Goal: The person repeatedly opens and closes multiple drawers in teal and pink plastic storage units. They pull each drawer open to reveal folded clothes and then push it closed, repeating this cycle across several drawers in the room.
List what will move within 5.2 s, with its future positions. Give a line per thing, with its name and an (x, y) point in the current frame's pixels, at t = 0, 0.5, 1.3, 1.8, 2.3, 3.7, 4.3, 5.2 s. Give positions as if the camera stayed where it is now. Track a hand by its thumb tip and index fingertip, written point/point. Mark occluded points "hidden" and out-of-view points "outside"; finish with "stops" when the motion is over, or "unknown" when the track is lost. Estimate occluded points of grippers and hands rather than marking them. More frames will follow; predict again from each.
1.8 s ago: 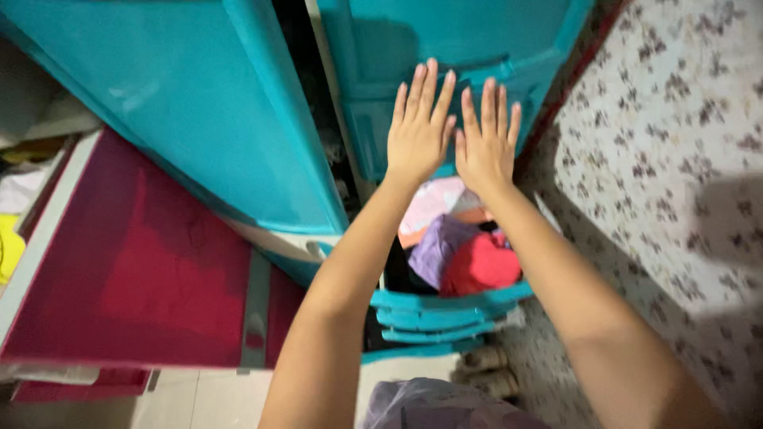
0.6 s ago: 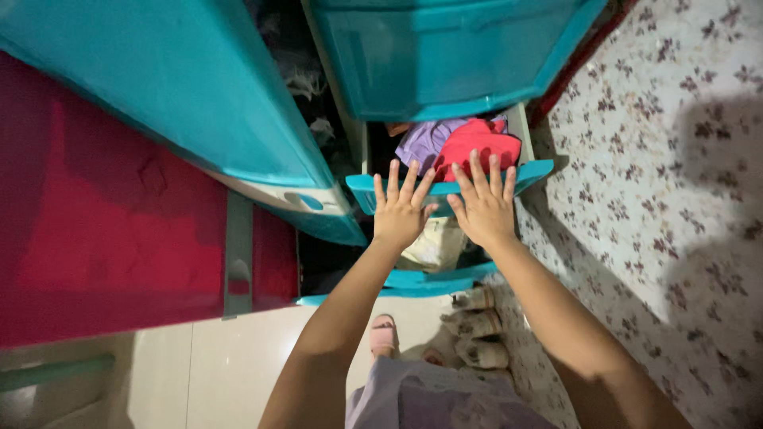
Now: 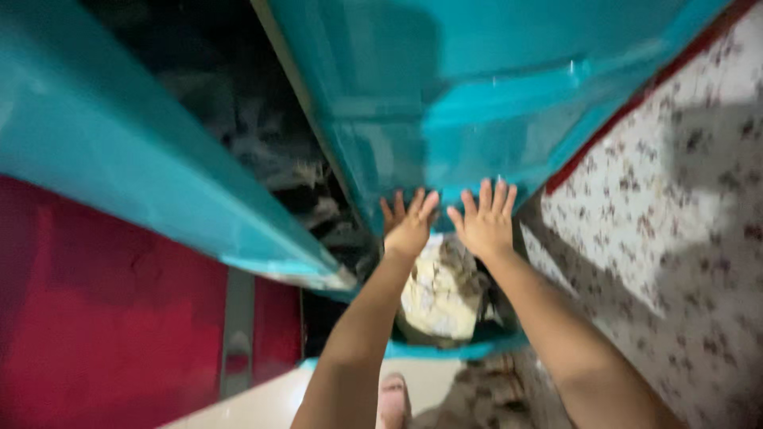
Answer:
teal drawer with red and purple clothes: (451, 197) (451, 166) stops
teal drawer with pink sticker: (444, 304) (444, 304) (462, 276) (461, 237) (452, 225) (448, 220) stops
teal drawer with Diamond label: (447, 331) (447, 331) (447, 331) (447, 331) (447, 331) (455, 272) (441, 239) (448, 235)
wide teal drawer: (322, 340) (322, 340) (322, 340) (322, 340) (322, 340) (322, 340) (322, 340) (389, 360)
left hand: (435, 216)/(434, 192) (444, 342)/(430, 309) (450, 343)/(444, 307) (443, 265)/(433, 230) (437, 235)/(424, 210) (435, 303)/(439, 284) (431, 251)/(431, 234) (383, 366)/(378, 347)
right hand: (451, 211)/(467, 186) (454, 343)/(463, 310) (457, 336)/(472, 300) (447, 258)/(467, 220) (442, 235)/(466, 204) (437, 300)/(446, 276) (431, 244)/(443, 227) (396, 376)/(389, 357)

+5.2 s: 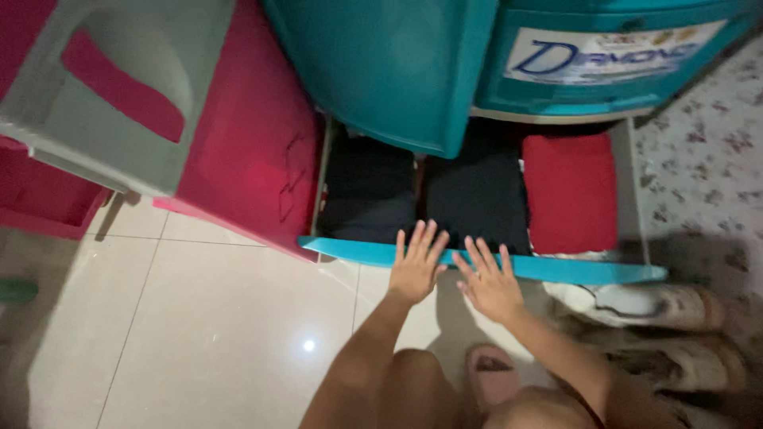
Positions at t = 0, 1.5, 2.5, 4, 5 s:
wide teal drawer: (477, 232) (483, 204) (483, 204) (483, 171) (470, 166)
teal cabinet door: (381, 66) outside outside stops
left hand: (443, 267)/(442, 234) outside (473, 92)/(455, 29) (461, 177)/(462, 139) (477, 179)/(470, 129)
right hand: (460, 288)/(455, 256) outside (471, 95)/(493, 19) (462, 166)/(476, 135) (472, 175)/(484, 130)

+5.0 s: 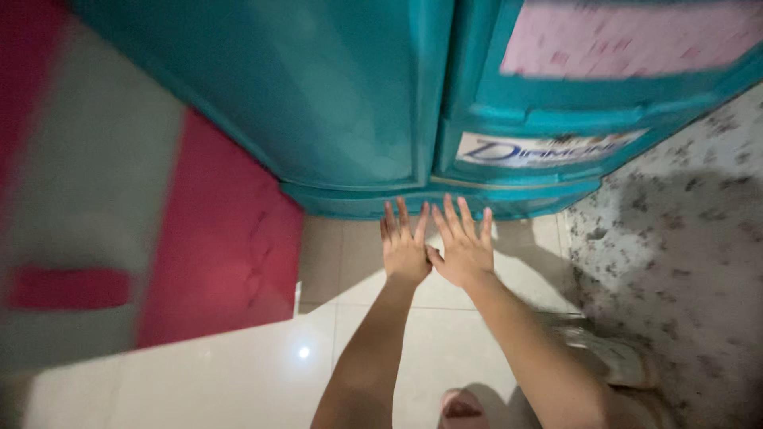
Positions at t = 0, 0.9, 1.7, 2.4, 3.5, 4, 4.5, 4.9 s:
wide teal drawer: (441, 203) (479, 230) (479, 230) (479, 230) hidden hidden hidden hidden
left hand: (436, 250)/(425, 206) (292, 353)/(139, 279) outside outside outside outside outside outside
right hand: (429, 251)/(438, 208) (236, 385)/(242, 230) outside outside outside outside outside outside

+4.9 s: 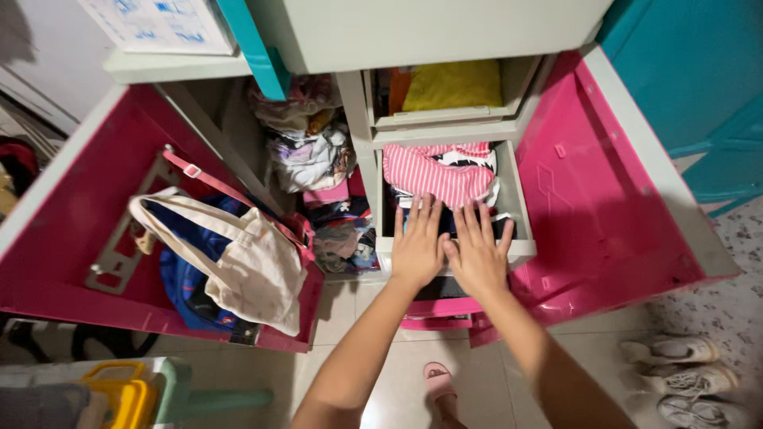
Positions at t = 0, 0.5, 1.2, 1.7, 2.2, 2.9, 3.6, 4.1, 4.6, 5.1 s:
gray drawer with striped clothes: (451, 220) (456, 192) (449, 155) (446, 157) (446, 167) (438, 162) (443, 167) stops
pink drawer with dark gray clothes: (444, 298) (444, 298) (444, 298) (444, 298) (444, 298) (444, 298) (450, 271) (444, 248) (443, 226) (438, 209)
left hand: (446, 235)/(437, 200) (455, 195)/(448, 170) (442, 145)/(440, 123) (441, 162)/(440, 137) (444, 179)/(440, 158) (433, 154)/(426, 131) (448, 299)/(442, 276) (434, 267)/(437, 241) (433, 222)/(434, 202) (427, 196)/(436, 184)
right hand: (447, 242)/(460, 210) (456, 206)/(460, 179) (439, 156)/(452, 130) (439, 162)/(451, 139) (443, 169)/(450, 153) (436, 145)/(437, 127) (450, 288)/(454, 263) (440, 254)/(444, 233) (439, 219)/(444, 201) (434, 202)/(446, 188)

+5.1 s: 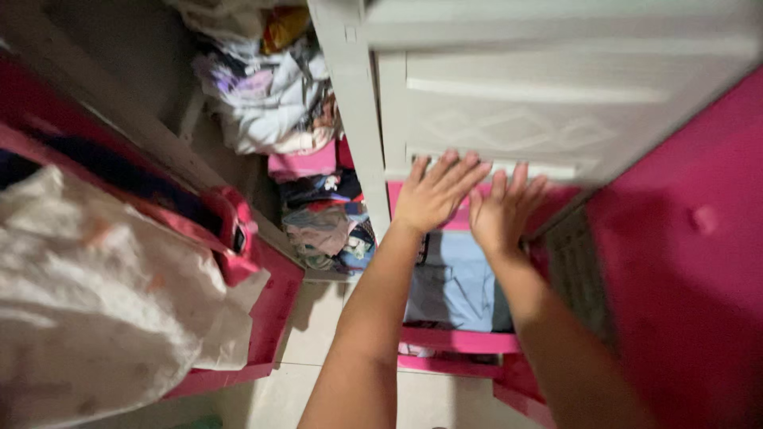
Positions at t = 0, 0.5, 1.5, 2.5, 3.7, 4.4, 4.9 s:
pink drawer with light blue clothes: (459, 298) (459, 298) (458, 280) (450, 265) stops
pink drawer with pink and plaid clothes: (451, 361) (451, 361) (451, 361) (443, 363) (444, 280) (439, 298) (439, 298)
left hand: (465, 181)/(486, 159) (460, 312)/(452, 280) (453, 276)/(445, 248) (441, 359)/(432, 334) (436, 272)/(440, 253) (437, 297)/(429, 267) (453, 424)/(446, 374)
right hand: (473, 190)/(499, 168) (466, 281)/(488, 252) (461, 270)/(464, 247) (444, 352)/(453, 330) (439, 275)/(451, 258) (439, 299)/(449, 275) (475, 416)/(498, 370)

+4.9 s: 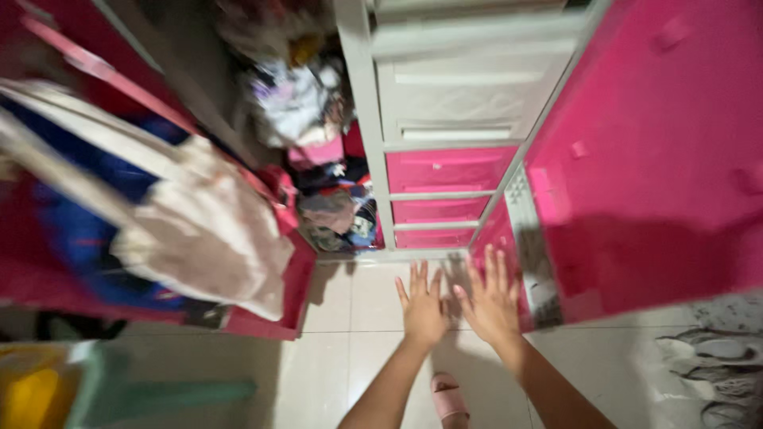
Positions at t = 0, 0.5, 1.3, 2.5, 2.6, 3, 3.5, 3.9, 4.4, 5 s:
pink cabinet door with gray band: (632, 179) (632, 179) (609, 148) (492, 40) (483, 34) (322, 18) stops
pink cabinet door with hanging bags: (131, 191) (131, 191) (131, 191) (131, 191) (131, 191) (131, 191) (123, 154) (148, 180) (228, 131) (264, 133)
left hand: (445, 301)/(438, 269) (713, 340)/(709, 268) (701, 48)/outside outside outside (208, 26)/outside outside outside (191, 14)/outside (362, 2)/outside
right hand: (459, 288)/(471, 255) (757, 329)/outside (750, 54)/outside outside outside (241, 22)/outside outside outside outside outside

